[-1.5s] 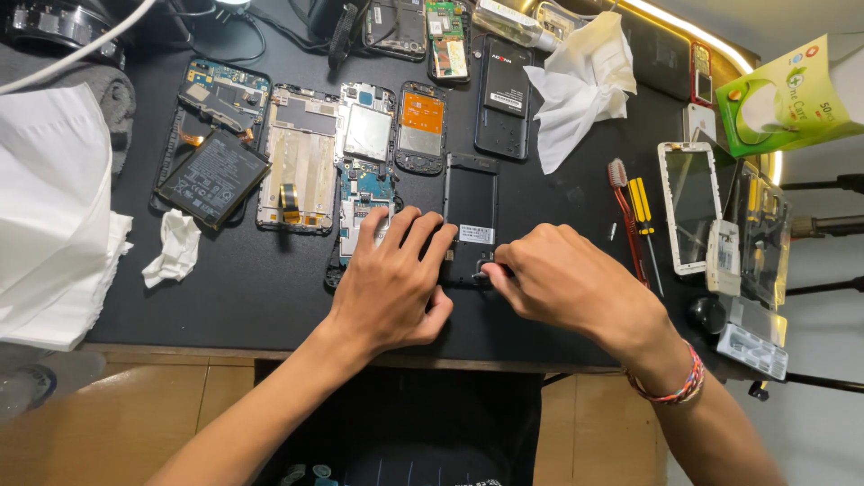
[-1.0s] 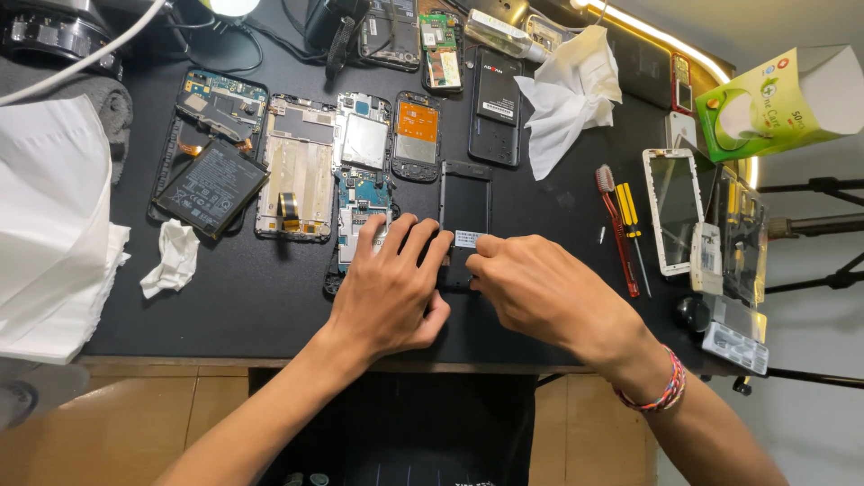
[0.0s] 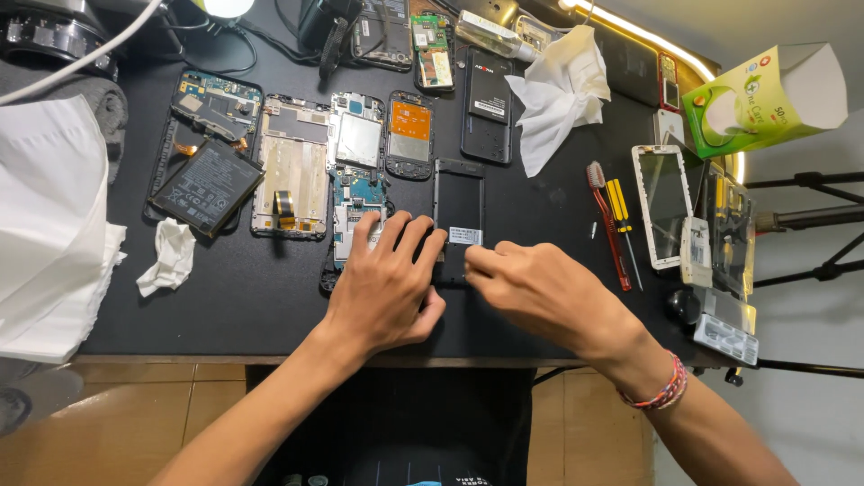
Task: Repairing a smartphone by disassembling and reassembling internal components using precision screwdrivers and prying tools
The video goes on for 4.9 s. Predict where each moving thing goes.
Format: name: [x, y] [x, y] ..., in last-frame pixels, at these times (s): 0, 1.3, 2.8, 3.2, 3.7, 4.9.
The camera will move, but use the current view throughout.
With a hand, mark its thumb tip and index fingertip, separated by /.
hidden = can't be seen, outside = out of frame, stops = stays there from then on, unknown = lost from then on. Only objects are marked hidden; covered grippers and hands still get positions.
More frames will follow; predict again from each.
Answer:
right hand: [496, 271]/[490, 283] [487, 264]/[490, 269] [514, 277]/[494, 269] [484, 271]/[483, 262] [476, 264]/[469, 242] [478, 265]/[473, 242]

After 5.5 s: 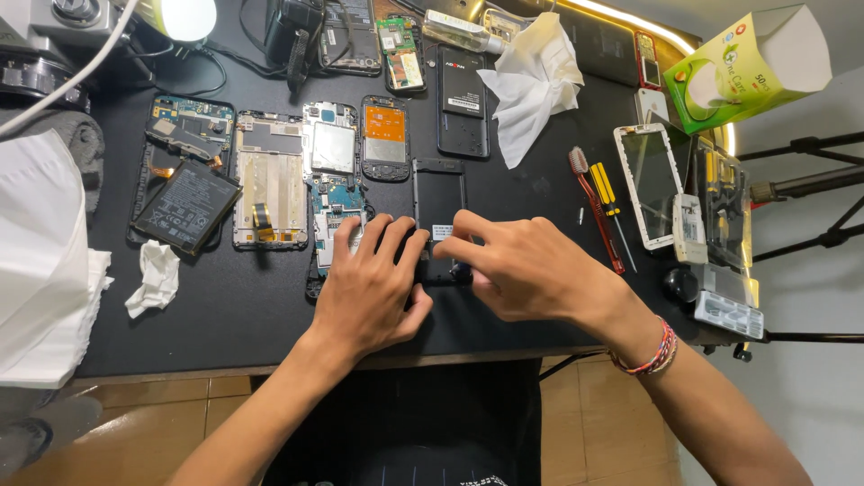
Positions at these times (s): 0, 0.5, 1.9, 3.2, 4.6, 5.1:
blue precision screwdriver: [462, 271] [499, 250] hidden [514, 250] [516, 255] [509, 251]
left hand: [412, 288]/[423, 235] [415, 288]/[426, 232] [417, 286]/[432, 232] [431, 285]/[440, 228] [417, 286]/[430, 233] [417, 287]/[430, 234]
right hand: [471, 269]/[451, 256] [491, 246]/[484, 240] [455, 260]/[466, 264] [492, 136]/[497, 139] [515, 257]/[511, 254] [507, 251]/[506, 247]

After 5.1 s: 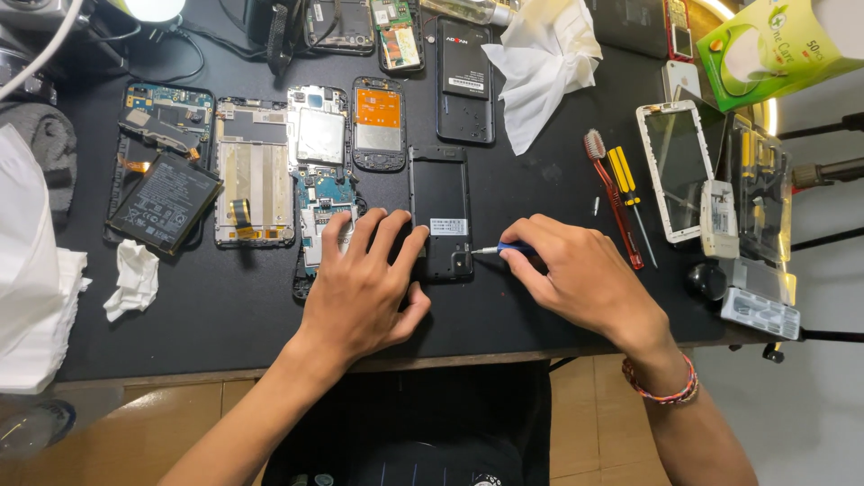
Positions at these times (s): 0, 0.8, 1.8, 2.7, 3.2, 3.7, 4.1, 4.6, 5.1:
blue precision screwdriver: [510, 250] [488, 247] hidden [468, 256] [465, 258] [469, 257] [470, 254] [498, 249] [525, 245]
right hand: [506, 251]/[508, 245] [491, 245]/[502, 256] [516, 261]/[485, 264] [475, 258]/[469, 238] [486, 262]/[463, 231] [466, 270]/[466, 221] [464, 267]/[472, 227] [485, 256]/[476, 246] [508, 247]/[505, 234]

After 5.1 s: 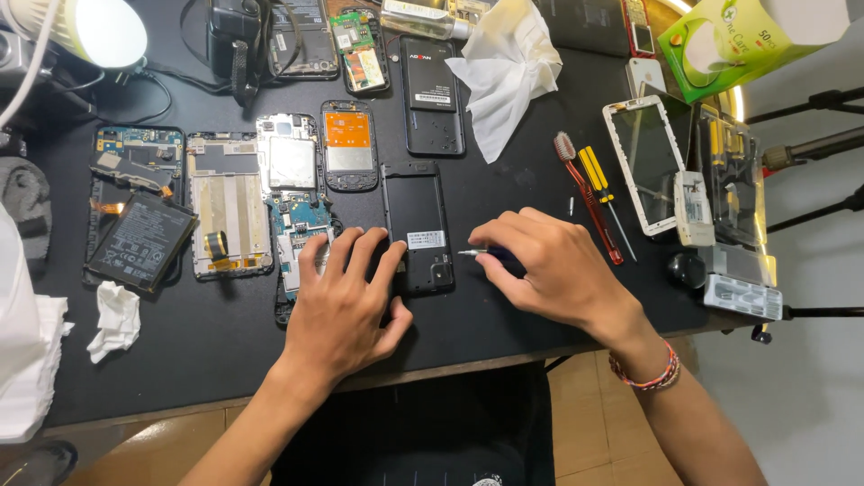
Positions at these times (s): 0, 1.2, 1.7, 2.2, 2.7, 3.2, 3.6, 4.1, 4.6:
left hand: [390, 302]/[400, 248] [393, 298]/[403, 243] [394, 296]/[404, 242] [399, 298]/[403, 238] [404, 297]/[407, 239] [401, 296]/[400, 237] [397, 299]/[402, 245] [412, 290]/[397, 244] [414, 296]/[402, 246]
right hand: [481, 256]/[477, 243] [453, 251]/[464, 259] [465, 247]/[471, 251] [460, 246]/[469, 245] [469, 121]/[462, 117] [443, 291]/[432, 241] [443, 287]/[434, 245] [453, 274]/[437, 238] [455, 248]/[444, 248]

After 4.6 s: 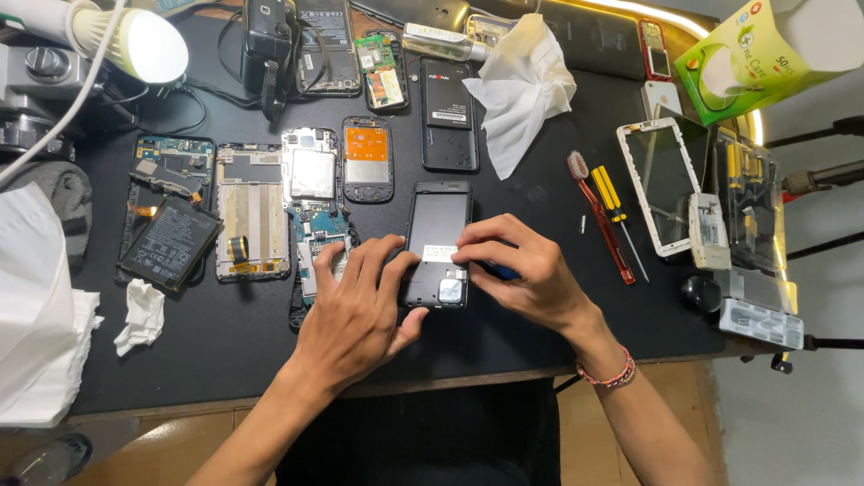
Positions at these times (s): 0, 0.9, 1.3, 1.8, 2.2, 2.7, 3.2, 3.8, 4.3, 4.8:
black phone body with white label: [439, 244] [429, 236] [427, 237] [425, 237] [427, 236] [419, 234] stops
blue precision screwdriver: [498, 270] [500, 289] [492, 290] [488, 291] [470, 289] [448, 287] hidden hidden hidden hidden
left hand: [423, 305]/[413, 257] [421, 294]/[409, 255] [419, 293]/[407, 254] [417, 294]/[405, 256] [411, 289]/[405, 250] [394, 290]/[390, 249] stops
right hand: [465, 260]/[453, 260] [486, 295]/[487, 287] [479, 298]/[479, 290] [476, 296]/[479, 289] [471, 287]/[468, 298] [446, 283]/[473, 287] [436, 295]/[451, 295] [456, 296]/[448, 296] [450, 300]/[464, 288] [442, 297]/[463, 288]

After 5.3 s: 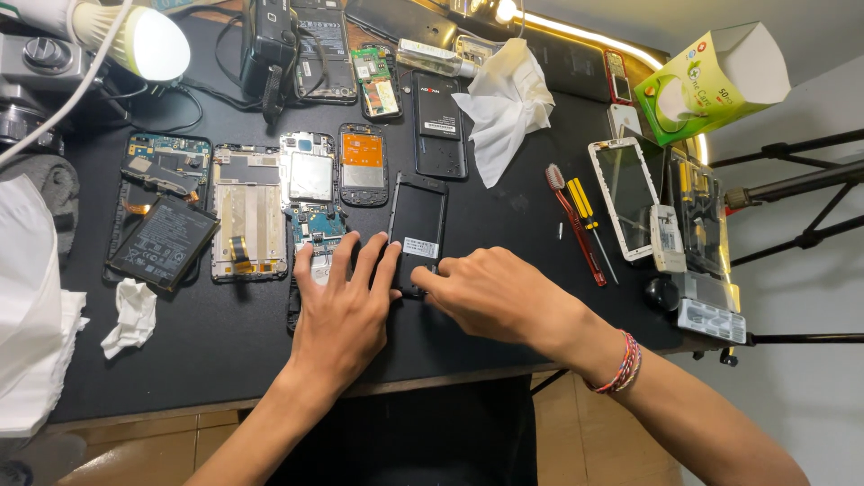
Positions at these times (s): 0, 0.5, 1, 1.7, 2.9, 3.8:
right hand: [436, 296]/[430, 279] [459, 308]/[417, 279] [423, 307]/[417, 275] [454, 292]/[412, 283] [437, 290]/[433, 273] [473, 255]/[467, 247]

